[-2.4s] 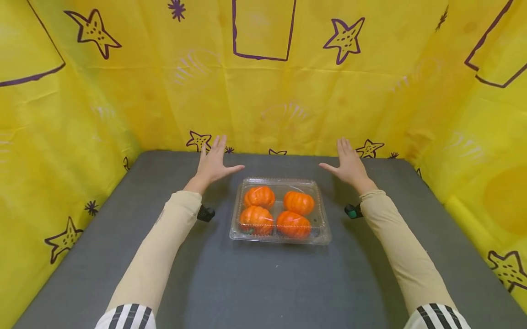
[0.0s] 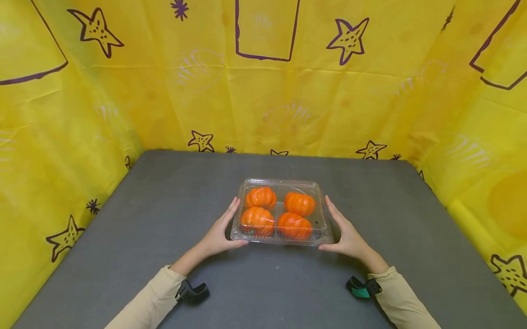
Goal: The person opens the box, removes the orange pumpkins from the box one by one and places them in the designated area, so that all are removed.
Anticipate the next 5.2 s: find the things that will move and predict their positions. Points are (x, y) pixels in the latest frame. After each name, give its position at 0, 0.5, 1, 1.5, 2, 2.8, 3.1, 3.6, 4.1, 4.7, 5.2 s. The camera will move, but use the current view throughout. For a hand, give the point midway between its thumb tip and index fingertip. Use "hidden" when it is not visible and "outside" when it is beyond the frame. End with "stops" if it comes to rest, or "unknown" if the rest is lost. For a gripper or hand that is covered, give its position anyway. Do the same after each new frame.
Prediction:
clear plastic clamshell box: (282, 212) (281, 212) (282, 212) (283, 212) (283, 211) (283, 210) (283, 209) (283, 207) (284, 202) stops
right hand: (321, 226) (320, 228) (319, 229) (320, 230) (320, 230) (322, 227) (323, 223) (328, 209) (327, 188) (321, 176) (316, 174)

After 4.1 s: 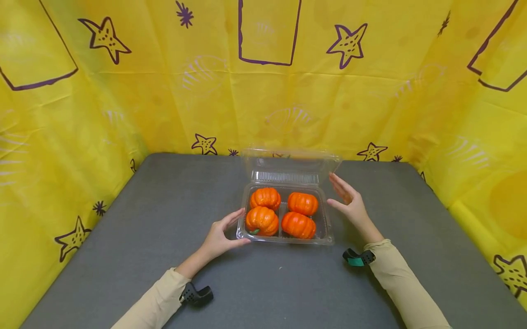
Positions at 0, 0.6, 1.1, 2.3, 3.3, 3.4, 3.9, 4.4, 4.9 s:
right hand: (328, 188) (322, 177) (317, 175) (321, 180) (315, 220) (310, 224) (299, 235) (302, 229) (303, 229)

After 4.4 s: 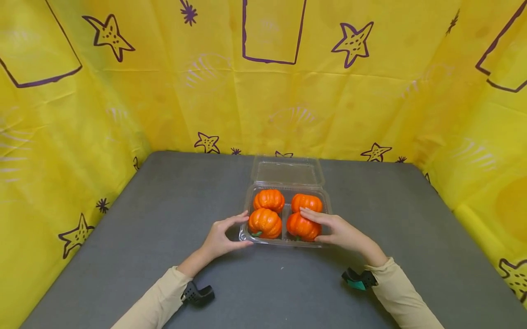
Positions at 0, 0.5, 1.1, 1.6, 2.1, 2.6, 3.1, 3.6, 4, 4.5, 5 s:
small orange pumpkin: (303, 228) (303, 227) (305, 225) (306, 223) (308, 216) (318, 209) (330, 202) (339, 198) (344, 197) stops
right hand: (305, 230) (306, 230) (311, 226) (312, 221) (319, 218) (330, 213) (340, 201) (346, 198) (352, 197) stops

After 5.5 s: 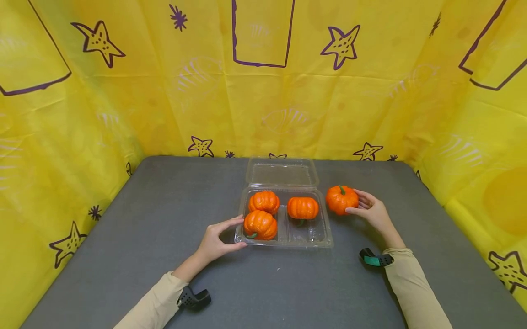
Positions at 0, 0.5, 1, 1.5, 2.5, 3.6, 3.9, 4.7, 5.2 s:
right hand: (349, 199) (351, 202) (349, 202) (350, 201) (356, 197) (329, 198) (323, 202) (310, 212) (308, 214)

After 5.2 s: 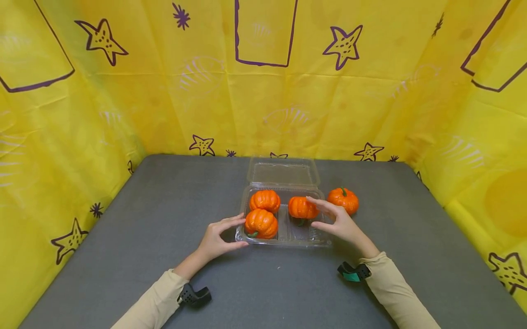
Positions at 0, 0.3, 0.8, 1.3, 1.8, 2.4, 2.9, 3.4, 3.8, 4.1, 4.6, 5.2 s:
small orange pumpkin: (303, 207) (303, 207) (302, 205) (302, 202) (301, 202) (302, 203) (303, 205) (303, 204) (308, 199) (312, 197) (320, 194) (328, 195)
right hand: (309, 214) (308, 212) (303, 208) (301, 210) (303, 207) (306, 205) (305, 207) (307, 202) (315, 198) (320, 195) (328, 192) (336, 196)

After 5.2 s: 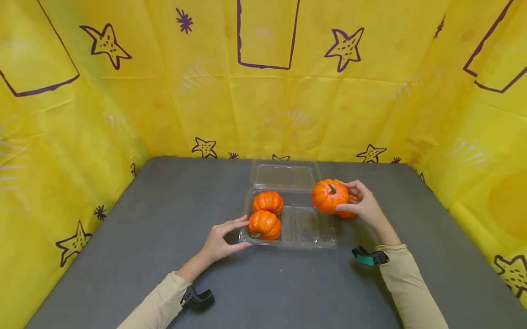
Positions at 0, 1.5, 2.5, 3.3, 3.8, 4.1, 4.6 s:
small orange pumpkin: (330, 196) (356, 193) (373, 193) (378, 199) (378, 204) stops
right hand: (339, 197) (363, 189) (381, 190) (386, 196) (385, 201) stops

